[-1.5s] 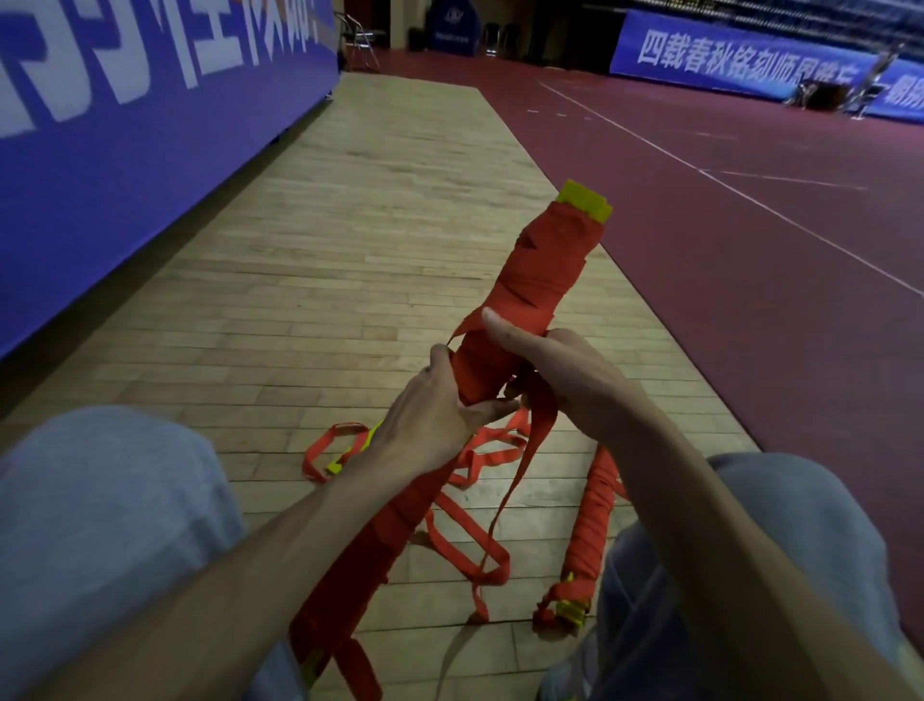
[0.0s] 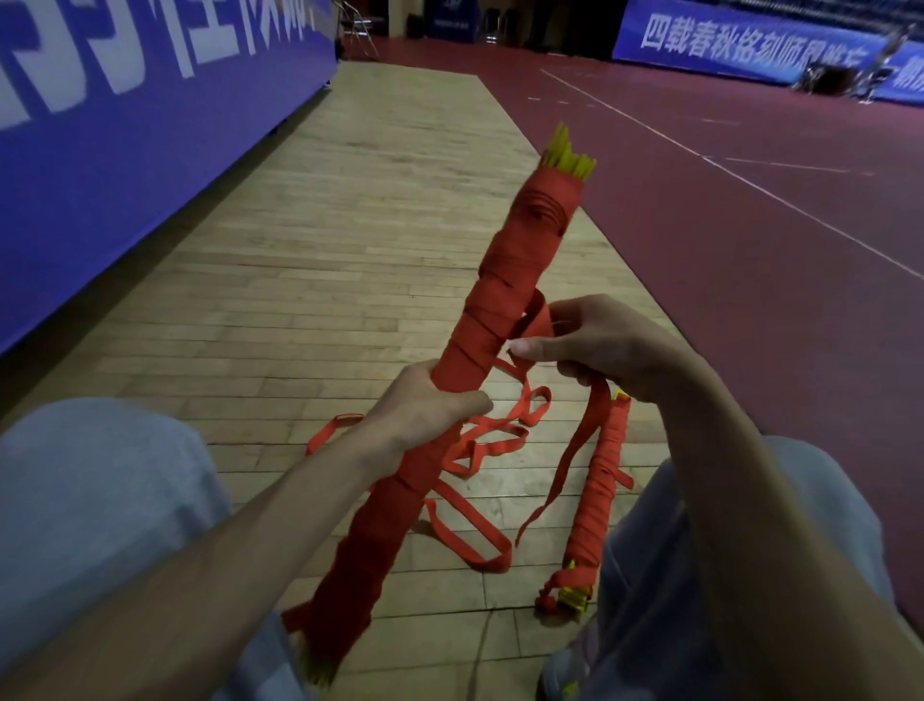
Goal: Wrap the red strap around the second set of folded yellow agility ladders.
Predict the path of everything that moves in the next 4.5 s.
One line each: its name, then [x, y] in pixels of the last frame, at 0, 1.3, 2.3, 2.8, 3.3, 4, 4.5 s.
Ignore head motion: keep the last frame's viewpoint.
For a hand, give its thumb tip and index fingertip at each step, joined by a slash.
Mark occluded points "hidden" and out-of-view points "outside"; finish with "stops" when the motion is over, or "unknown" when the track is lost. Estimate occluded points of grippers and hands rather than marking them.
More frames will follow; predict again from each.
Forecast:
thick yellow agility ladder bundle wrapped in red strap: [452, 390] [449, 365] [501, 361] [468, 359] [482, 383] [470, 355] [456, 381]
left hand: [494, 404]/[477, 395] [474, 384]/[451, 363] [536, 391]/[490, 315] [483, 395]/[471, 367] [513, 396]/[493, 360] [499, 347]/[490, 369] [499, 348]/[478, 362]
right hand: [510, 348]/[514, 348] [540, 294]/[524, 317] [547, 234]/[540, 284] [514, 246]/[513, 301] [542, 253]/[546, 300] [525, 329]/[528, 298] [555, 327]/[527, 337]

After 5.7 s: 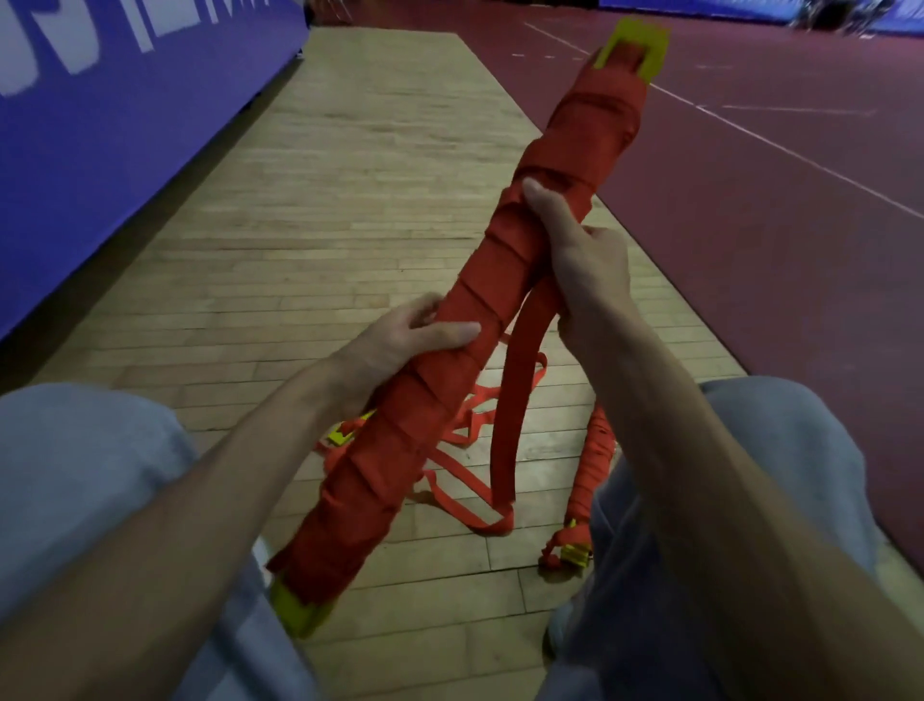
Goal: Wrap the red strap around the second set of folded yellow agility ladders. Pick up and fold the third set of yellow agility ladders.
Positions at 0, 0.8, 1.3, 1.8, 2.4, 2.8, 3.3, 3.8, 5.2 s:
thick yellow agility ladder bundle wrapped in red strap: [469, 318] [436, 368] [468, 354] [454, 309] [475, 345] [480, 331] [464, 361] [493, 389] [557, 450]
left hand: [491, 329]/[484, 321] [465, 340]/[449, 342] [506, 348]/[496, 351] [475, 347]/[462, 344] [505, 376]/[460, 337] [521, 351]/[514, 350] [486, 383]/[450, 339] [517, 365]/[518, 385] [547, 446]/[549, 446]
right hand: [510, 190]/[513, 237] [474, 275]/[472, 289] [476, 233]/[469, 249] [489, 283]/[493, 265] [468, 252]/[482, 296] [495, 210]/[492, 238] [463, 283]/[475, 308] [506, 308]/[507, 322] [568, 419]/[566, 428]

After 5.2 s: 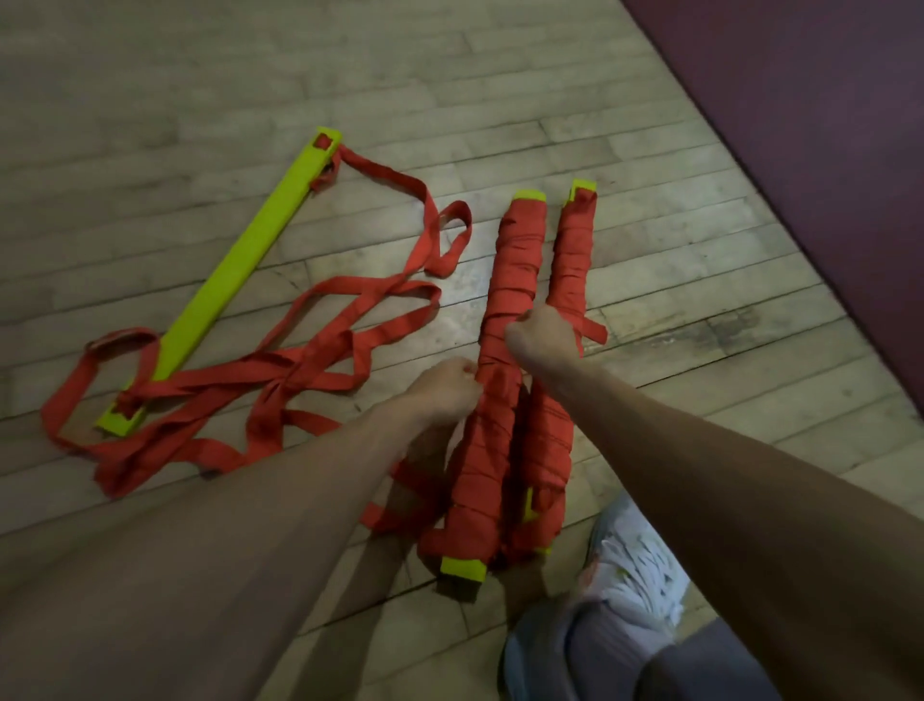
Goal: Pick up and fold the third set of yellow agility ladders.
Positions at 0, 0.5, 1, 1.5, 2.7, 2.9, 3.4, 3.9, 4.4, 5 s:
thin yellow agility ladder with red strap: [231, 278] [231, 278] [231, 278] [241, 273] [8, 459] [72, 419] outside outside outside outside
left hand: [483, 384]/[486, 377] [146, 397]/[181, 393] [139, 416]/[102, 409] [175, 431]/[128, 407] unknown
right hand: [515, 332]/[512, 342] [187, 380]/[200, 401] [139, 424]/[129, 417] [169, 404]/[156, 411] unknown

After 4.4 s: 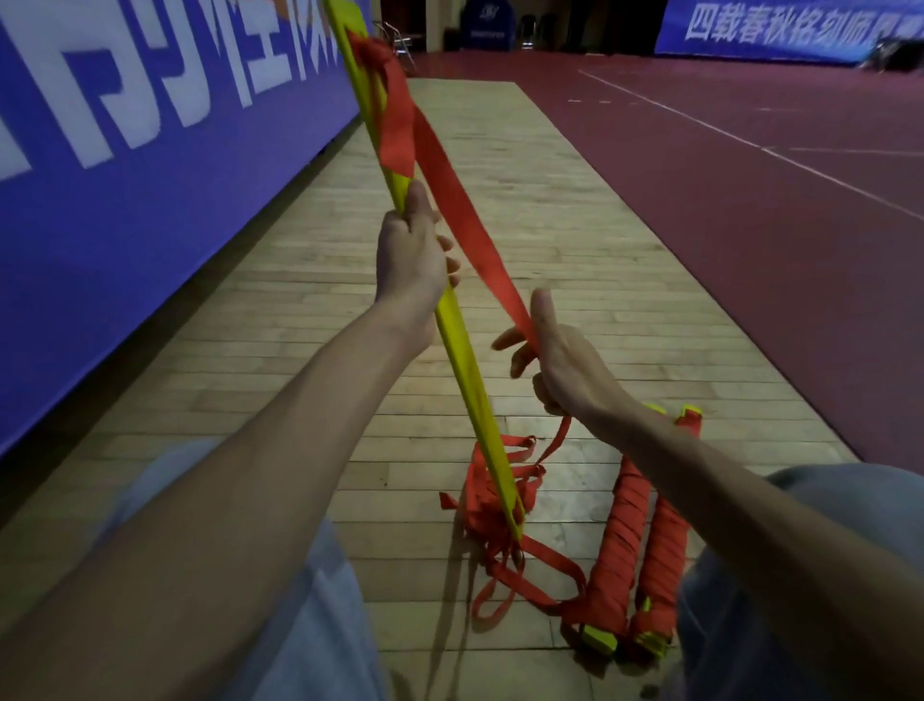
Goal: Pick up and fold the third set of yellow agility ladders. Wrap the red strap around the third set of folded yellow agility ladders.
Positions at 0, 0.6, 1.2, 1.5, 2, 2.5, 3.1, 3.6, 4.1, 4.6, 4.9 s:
thin yellow agility ladder with red strap: [437, 296] [556, 284] [558, 161] [470, 166] [461, 178] [460, 226] [539, 347] [523, 395] [465, 397] [473, 401] [497, 390]
left hand: [413, 178]/[443, 216] [506, 229]/[522, 260] [562, 254]/[578, 250] [488, 198]/[508, 201] [487, 214]/[493, 223] [490, 247]/[516, 262] [533, 279]/[547, 343] [598, 345]/[618, 340] [554, 286]/[546, 312] [591, 276]/[572, 289] [606, 315]/[592, 296]
right hand: [536, 288]/[492, 349] [526, 292]/[546, 318] [592, 236]/[557, 307] [505, 305]/[468, 334] [509, 359]/[516, 381] [532, 325]/[510, 276] [541, 294]/[573, 318] [575, 279]/[595, 318] [588, 275]/[580, 307] [605, 251]/[587, 284] [597, 258]/[585, 289]

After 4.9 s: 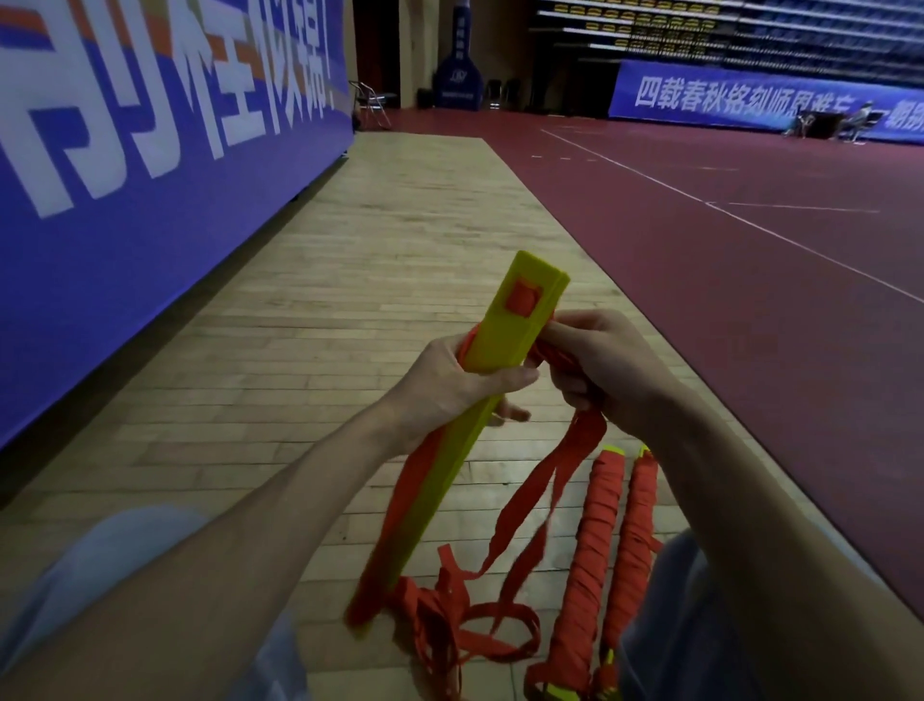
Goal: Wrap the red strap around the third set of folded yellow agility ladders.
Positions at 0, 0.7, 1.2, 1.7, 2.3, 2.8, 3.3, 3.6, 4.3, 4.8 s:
thin yellow agility ladder with red strap: [450, 441] [438, 467] [461, 455] [417, 466] [455, 472] [448, 487] [465, 416] [448, 415] [483, 465] [457, 448]
left hand: [539, 375]/[528, 356] [516, 392]/[484, 337] [536, 396]/[526, 411] [498, 344]/[475, 363] [524, 374]/[522, 381] [512, 381]/[504, 414] [520, 378]/[499, 332] [517, 385]/[485, 349] [565, 441]/[558, 426] [526, 380]/[508, 394]
right hand: [531, 322]/[520, 351] [516, 311]/[523, 361] [529, 300]/[528, 333] [518, 348]/[505, 379] [526, 297]/[522, 350] [526, 331]/[518, 367] [552, 380]/[528, 378] [560, 373]/[524, 370] [578, 293]/[558, 341] [563, 293]/[539, 380]

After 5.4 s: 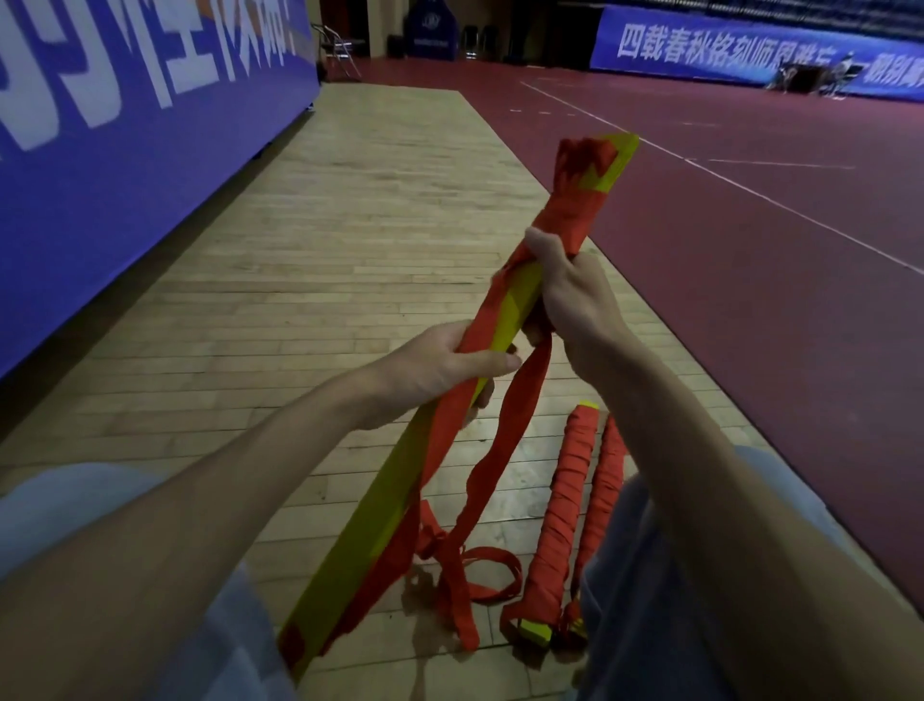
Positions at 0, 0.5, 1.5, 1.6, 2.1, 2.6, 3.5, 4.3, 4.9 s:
thin yellow agility ladder with red strap: [450, 397] [433, 368] [459, 387] [444, 380] [421, 402] [427, 421] [433, 383] [453, 384] [438, 394]
left hand: [524, 361]/[509, 356] [471, 350]/[461, 330] [500, 342]/[504, 378] [493, 331]/[482, 357] [505, 344]/[487, 361] [473, 332]/[473, 363] [488, 322]/[483, 381] [509, 330]/[519, 369] [488, 348]/[459, 355]
right hand: [530, 230]/[507, 293] [501, 251]/[494, 313] [493, 267]/[509, 305] [491, 274]/[500, 320] [504, 262]/[491, 306] [501, 318]/[497, 361] [518, 257]/[513, 315] [524, 239]/[509, 281] [507, 286]/[497, 316]

